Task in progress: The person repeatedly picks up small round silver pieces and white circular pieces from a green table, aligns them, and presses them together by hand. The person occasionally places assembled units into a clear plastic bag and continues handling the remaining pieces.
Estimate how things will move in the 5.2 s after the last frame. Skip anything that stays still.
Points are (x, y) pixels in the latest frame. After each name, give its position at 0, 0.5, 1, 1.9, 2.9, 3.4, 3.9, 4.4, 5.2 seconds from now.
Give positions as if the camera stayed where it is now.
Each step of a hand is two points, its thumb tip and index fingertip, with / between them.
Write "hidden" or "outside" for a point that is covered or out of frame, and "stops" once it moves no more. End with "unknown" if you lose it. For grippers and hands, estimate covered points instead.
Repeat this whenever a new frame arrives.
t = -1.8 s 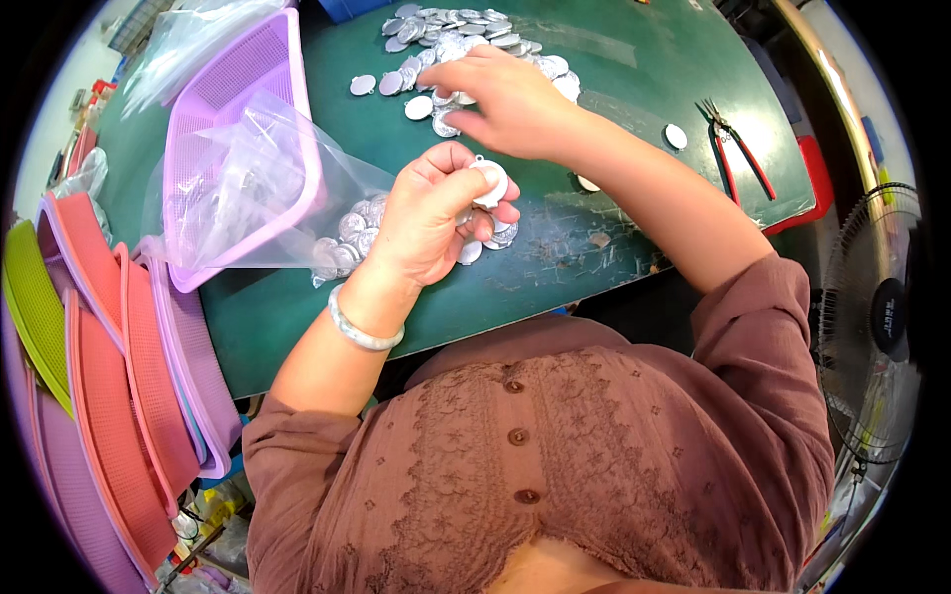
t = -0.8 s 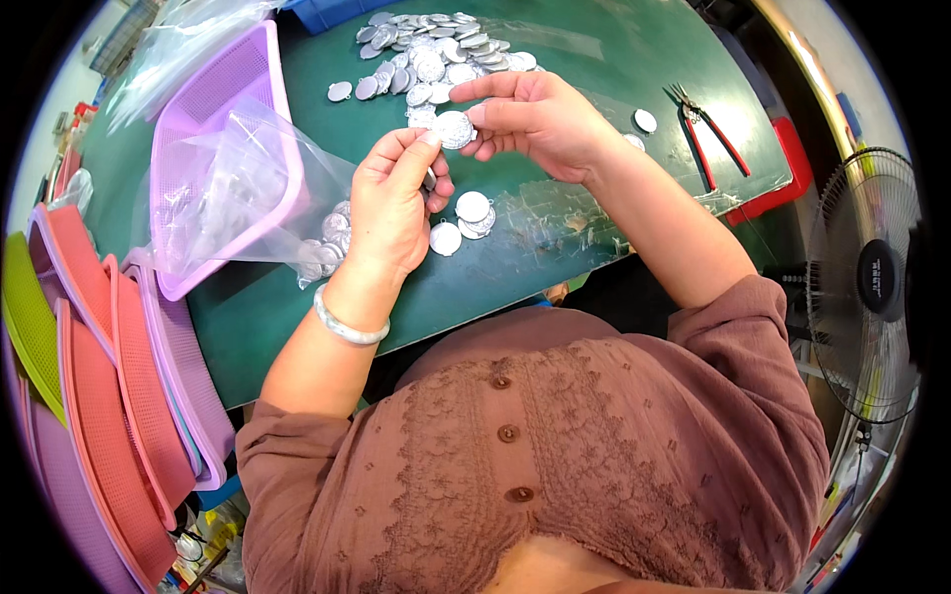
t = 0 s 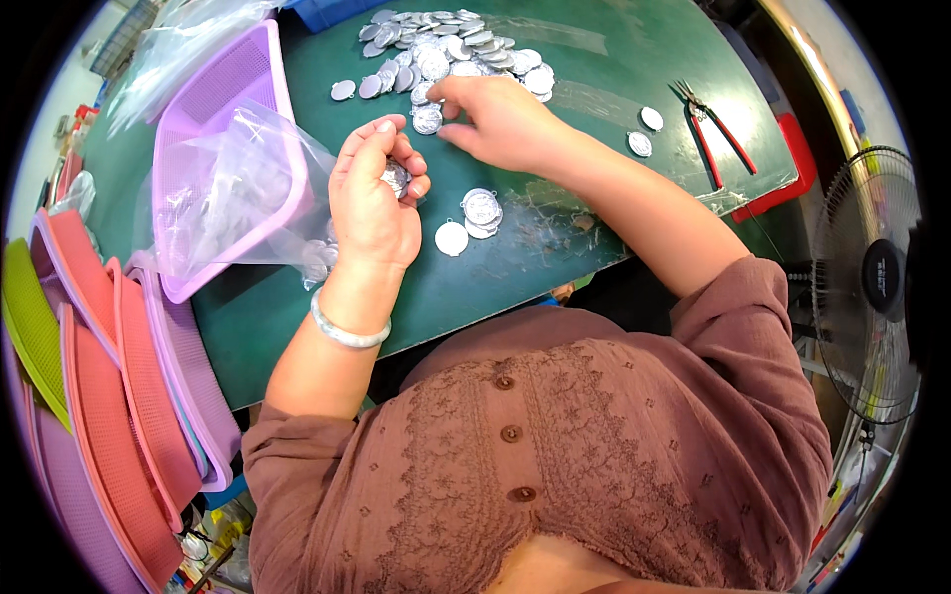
stack of silver discs: (395, 180) (395, 175) (402, 176) (424, 178) hidden hidden (415, 173) (420, 173) (430, 171)
silver disc: (426, 119) (426, 119) (430, 129) (444, 138) (477, 240) stops
silver disc: hidden hidden hidden hidden (446, 100) (442, 128) (434, 131) (434, 133) (431, 162)
left hand: (382, 125)/(398, 122) (379, 128)/(396, 121) (394, 127)/(401, 120) (407, 124)/(450, 124) (464, 166)/(463, 150) (424, 131)/(427, 125) (416, 133)/(429, 110) (432, 143)/(432, 111) (443, 146)/(445, 137)
right hand: (450, 131)/(439, 100) (432, 129)/(424, 96) (444, 125)/(414, 85) (469, 91)/(451, 54) (459, 97)/(441, 71) (462, 118)/(442, 89) (459, 130)/(436, 84) (469, 120)/(435, 88) (484, 88)/(464, 55)

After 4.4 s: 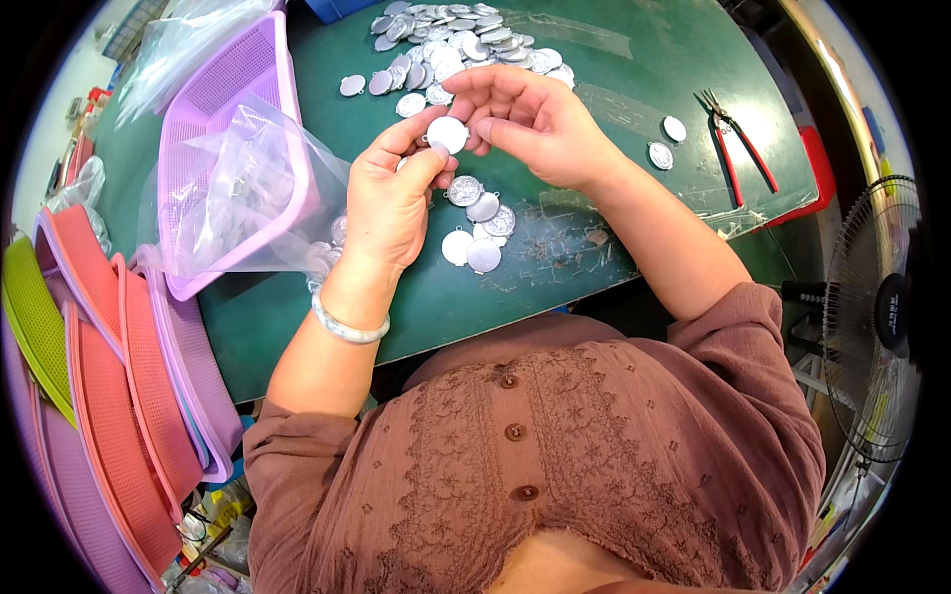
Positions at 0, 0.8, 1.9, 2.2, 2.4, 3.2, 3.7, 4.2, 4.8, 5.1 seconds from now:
silver disc: (446, 135) (441, 166) hidden hidden hidden hidden hidden hidden hidden hidden
silver disc: hidden hidden (454, 144) (444, 156) (446, 166) hidden hidden hidden hidden hidden
silver disc: hidden hidden (516, 110) (516, 110) (517, 109) (463, 132) (460, 146) (450, 151) (450, 157) (457, 163)
left hand: (443, 147)/(444, 112) (454, 151)/(457, 140) (441, 141)/(456, 118) (453, 148)/(455, 137) (452, 149)/(456, 142) (444, 138)/(451, 138) (435, 144)/(453, 118) (457, 152)/(457, 129) (455, 151)/(458, 135) (455, 149)/(455, 142)
right hand: (482, 125)/(447, 89) (502, 88)/(481, 53) (533, 84)/(505, 56) (542, 105)/(504, 72) (535, 113)/(494, 79) (489, 134)/(461, 59) (540, 75)/(525, 37) (517, 118)/(489, 71) (527, 109)/(500, 71) (514, 97)/(498, 72)

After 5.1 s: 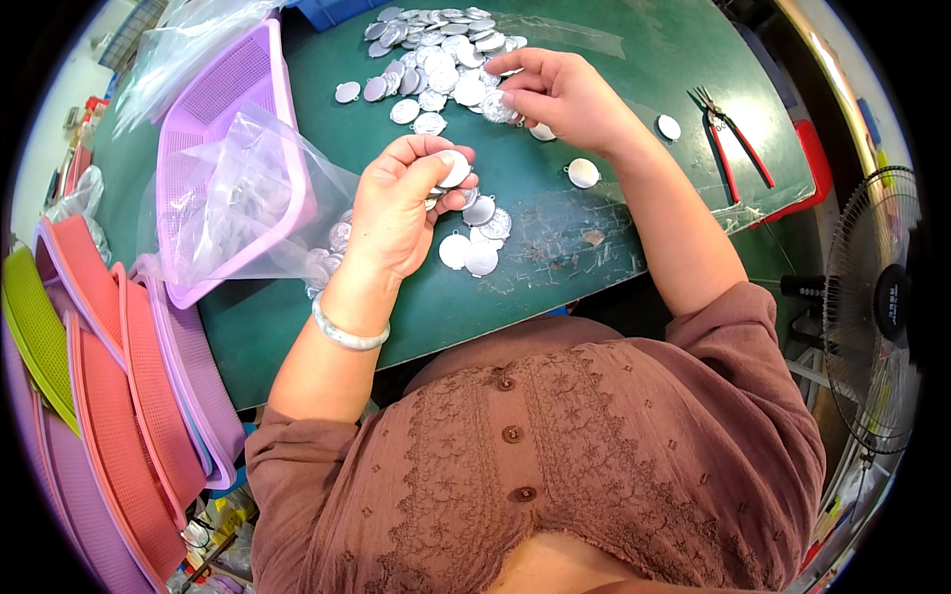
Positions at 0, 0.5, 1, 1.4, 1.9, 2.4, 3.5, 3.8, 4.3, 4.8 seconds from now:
silver disc: (502, 107) (472, 145) (455, 148) (462, 162) (451, 170) hidden hidden hidden hidden hidden
silver disc: hidden hidden hidden (468, 91) (459, 109) (477, 102) (467, 138) (463, 130) (440, 151) (435, 171)
left hand: (449, 154)/(449, 147) (449, 151)/(448, 145) (433, 141)/(447, 129) (444, 156)/(458, 138) (447, 160)/(456, 144) (449, 156)/(455, 150) (440, 145)/(449, 156) (428, 141)/(447, 153) (395, 128)/(445, 122) (445, 158)/(447, 139)
right hand: (507, 100)/(490, 76) (483, 139)/(454, 108) (478, 148)/(444, 101) (489, 106)/(464, 69) (475, 117)/(444, 86) (483, 117)/(473, 103) (472, 125)/(456, 113) (473, 118)/(456, 99) (475, 142)/(442, 108) (519, 97)/(499, 65)

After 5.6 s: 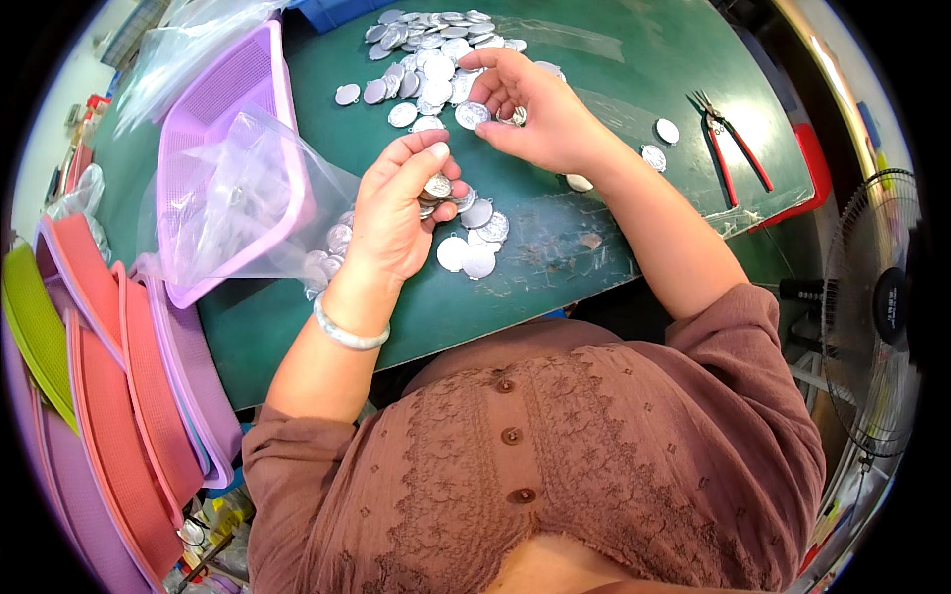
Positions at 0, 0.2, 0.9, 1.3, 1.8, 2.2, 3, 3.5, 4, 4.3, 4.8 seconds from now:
stack of silver discs: (434, 192) (438, 190) (443, 192) (452, 196) (468, 205) hidden hidden hidden hidden hidden hidden
silver disc: (471, 114) (457, 135) (464, 134) (468, 114) hidden hidden hidden hidden hidden hidden hidden
silver disc: hidden hidden hidden hidden (543, 131) (543, 131) (543, 131) (533, 145) (506, 166) (499, 175) (482, 180)
left hand: (437, 148)/(446, 141) (438, 148)/(444, 143) (446, 155)/(450, 147) (453, 156)/(461, 154) (473, 164)/(482, 165) (291, 166)/(311, 158) (156, 161)/(161, 145) (472, 165)/(478, 152) (496, 162)/(504, 152) (484, 166)/(496, 161) (478, 184)/(485, 171)
right hand: (487, 129)/(467, 70) (479, 148)/(445, 86) (476, 142)/(445, 99) (468, 101)/(447, 81) (396, 10)/outside (526, 67)/(509, 48) (553, 139)/(529, 98) (542, 158)/(513, 110) (515, 182)/(486, 118) (530, 186)/(494, 126) (601, 169)/(576, 121)

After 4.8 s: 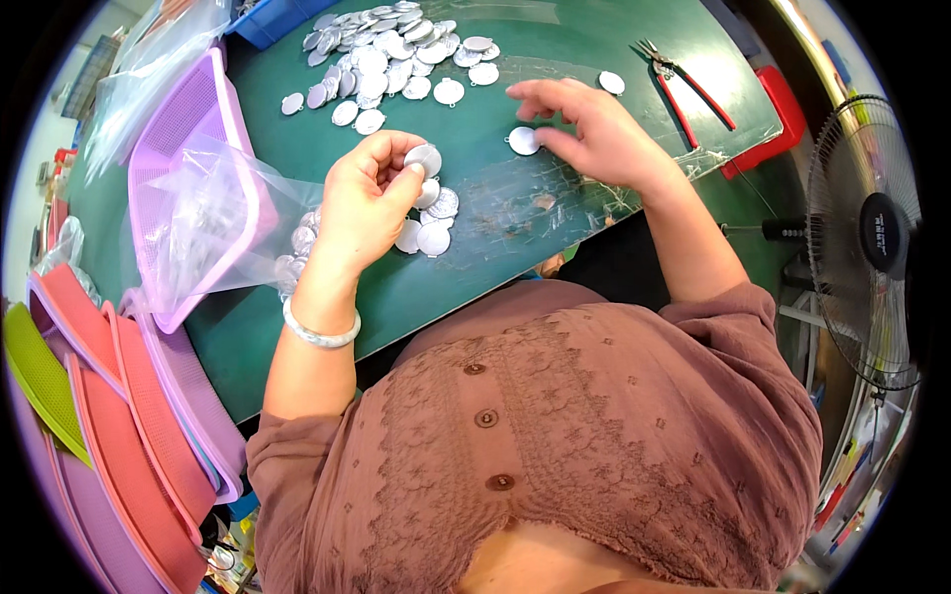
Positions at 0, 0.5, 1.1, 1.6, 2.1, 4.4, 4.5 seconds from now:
silver disc: (523, 141) (516, 142) (454, 169) (558, 37) hidden (560, 38) (560, 38)
left hand: (423, 165)/(428, 152) (433, 196)/(434, 185) (439, 169)/(438, 172) (423, 162)/(427, 161) (419, 160)/(422, 159) (397, 143)/(415, 137) (398, 143)/(415, 137)
right hand: (546, 131)/(513, 87) (531, 152)/(507, 94) (473, 179)/(449, 114) (566, 38)/(558, 15) (516, 45)/(499, 8) (473, 60)/(454, 28) (473, 59)/(453, 26)

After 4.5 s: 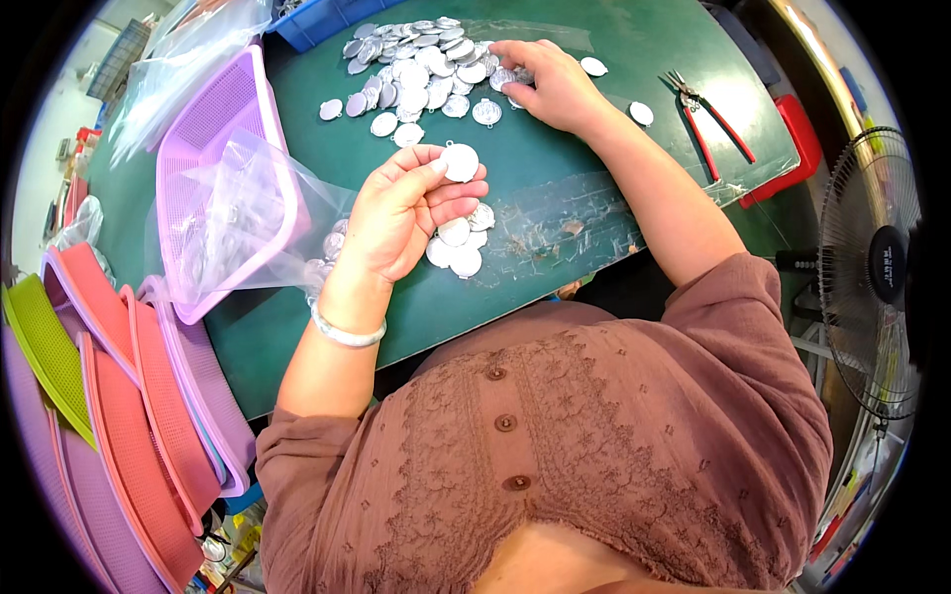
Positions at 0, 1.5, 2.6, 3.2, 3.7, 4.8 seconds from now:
silver disc: (459, 163) (491, 214) stops
silver disc: (502, 79) (452, 150) hidden hidden hidden hidden
silver disc: hidden (520, 73) (520, 73) (520, 73) (514, 83) (441, 163)
left hand: (438, 160)/(453, 155) (422, 142)/(442, 160) (447, 170)/(447, 151) (446, 169)/(451, 153) (445, 166)/(450, 151) (415, 145)/(443, 135)
right hand: (509, 82)/(493, 48) (475, 148)/(437, 103) outside (532, 89)/(513, 52) (525, 79)/(511, 34) (476, 146)/(450, 103)

